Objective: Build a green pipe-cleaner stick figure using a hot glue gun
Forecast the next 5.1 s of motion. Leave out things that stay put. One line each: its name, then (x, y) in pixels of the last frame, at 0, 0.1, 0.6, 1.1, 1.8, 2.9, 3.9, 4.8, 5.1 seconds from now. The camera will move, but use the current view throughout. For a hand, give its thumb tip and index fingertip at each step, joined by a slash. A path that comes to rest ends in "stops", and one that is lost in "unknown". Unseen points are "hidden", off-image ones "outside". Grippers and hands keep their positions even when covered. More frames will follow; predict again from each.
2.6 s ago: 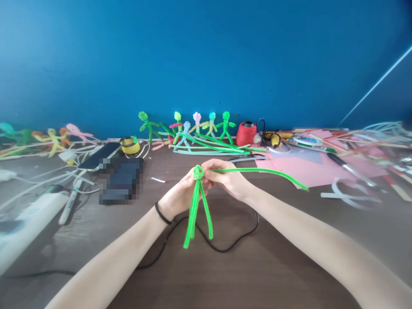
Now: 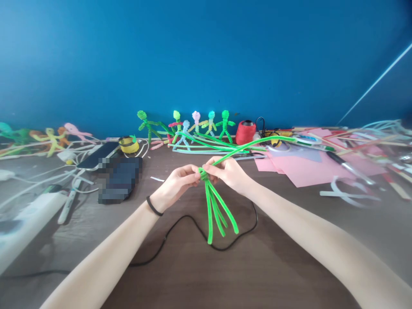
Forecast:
green pipe-cleaner figure with long strands: (203, 175) (203, 175) (202, 176) (201, 175) (201, 174) (200, 173) (193, 169) (185, 169) (190, 172)
black hot glue gun: hidden hidden hidden hidden hidden (227, 176) (219, 167) (224, 161) (223, 168)
left hand: (201, 176)/(199, 178) (200, 176)/(199, 177) (200, 177)/(198, 178) (197, 177)/(197, 175) (197, 178)/(196, 176) (197, 175)/(198, 174) (192, 170)/(192, 169) (185, 171)/(183, 169) (188, 174)/(189, 172)
right hand: (201, 169)/(205, 173) (202, 169)/(205, 173) (202, 169)/(206, 173) (206, 166)/(211, 172) (206, 164)/(211, 169) (209, 164)/(205, 160) (221, 175)/(227, 167) (226, 180)/(215, 172) (218, 182)/(218, 186)

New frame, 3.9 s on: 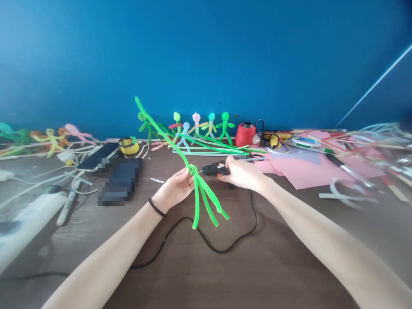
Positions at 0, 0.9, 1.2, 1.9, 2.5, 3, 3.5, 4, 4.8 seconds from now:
green pipe-cleaner figure with long strands: (193, 171) (186, 171) (190, 174) (194, 177) stops
left hand: (193, 172)/(193, 171) (185, 172)/(184, 171) (188, 176)/(189, 174) (191, 180)/(191, 177) (191, 180)/(191, 178) (192, 181)/(192, 178) (193, 181)/(191, 178) (192, 181)/(191, 178) (190, 182)/(194, 176)
right hand: (221, 177)/(227, 169) (227, 182)/(215, 173) (218, 184)/(218, 188) (217, 189)/(224, 194) (218, 190)/(224, 194) (219, 190)/(224, 195) (219, 190)/(224, 195) (219, 190)/(224, 195) (217, 168)/(217, 173)

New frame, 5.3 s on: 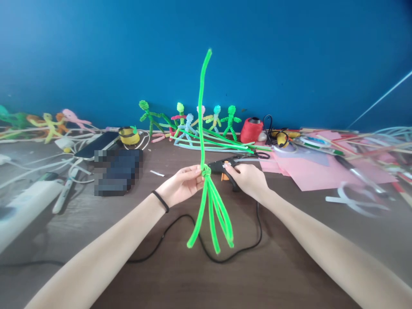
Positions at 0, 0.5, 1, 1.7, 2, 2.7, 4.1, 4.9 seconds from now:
green pipe-cleaner figure with long strands: (206, 173) (211, 175) (213, 178) (212, 179) (213, 179) (216, 175) (216, 177) (200, 167)
left hand: (204, 172)/(205, 170) (210, 175)/(205, 177) (213, 178)/(210, 179) (209, 178)/(209, 176) (209, 180)/(211, 178) (209, 171)/(208, 173) (215, 174)/(211, 177) (199, 166)/(198, 168)
right hand: (227, 165)/(235, 182) (228, 163)/(225, 165) (218, 173)/(225, 173) (220, 173)/(224, 175) (218, 174)/(218, 177) (222, 172)/(224, 177) (220, 171)/(220, 178) (229, 166)/(237, 174)

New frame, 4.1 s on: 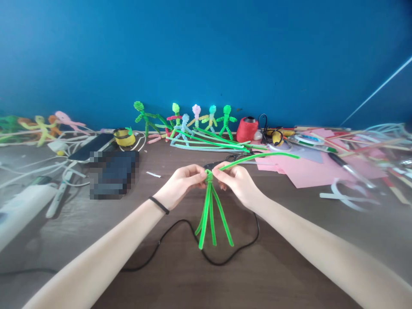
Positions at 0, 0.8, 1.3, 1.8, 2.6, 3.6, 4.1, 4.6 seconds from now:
green pipe-cleaner figure with long strands: (210, 177) (194, 168) (185, 164) (190, 168) (194, 174) stops
black hot glue gun: (214, 166) (219, 168) (220, 158) (226, 170) stops
left hand: (209, 174)/(205, 177) (193, 166)/(192, 168) (183, 163)/(183, 163) (190, 169)/(187, 170) (194, 173)/(191, 174) stops
right hand: (213, 171)/(214, 178) (224, 166)/(231, 174) (223, 165)/(226, 165) (226, 184)/(220, 187) (216, 176)/(228, 195) stops

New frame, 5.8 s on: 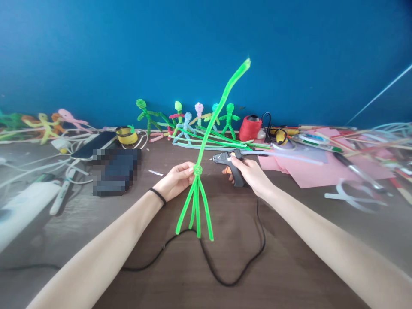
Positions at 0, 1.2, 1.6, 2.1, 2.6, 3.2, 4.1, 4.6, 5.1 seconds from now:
green pipe-cleaner figure with long strands: (197, 172) (211, 176) (213, 177) (210, 174) (212, 176) (213, 178) (218, 182) (218, 180) (217, 184)
black hot glue gun: (230, 161) (221, 167) stops
left hand: (196, 170)/(194, 172) (210, 176)/(205, 177) (212, 175)/(208, 178) (209, 173)/(204, 175) (211, 176)/(210, 176) (211, 177)/(210, 176) (219, 181)/(212, 178) (215, 174)/(212, 175) (217, 178)/(213, 180)
right hand: (229, 157)/(226, 168) (219, 170)/(218, 164) (223, 172)/(223, 172) (221, 171)/(229, 172) (221, 174)/(222, 175) (221, 177)/(217, 178) (221, 175)/(222, 181) (219, 177)/(223, 180) (218, 179)/(221, 183)

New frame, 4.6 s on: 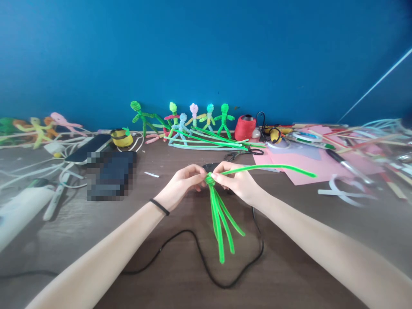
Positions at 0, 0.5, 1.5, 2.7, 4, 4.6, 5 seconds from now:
right hand: (211, 177)/(215, 180) (210, 179)/(213, 183) (212, 177)/(211, 180) (212, 174)/(213, 174) (217, 173)/(212, 168) stops

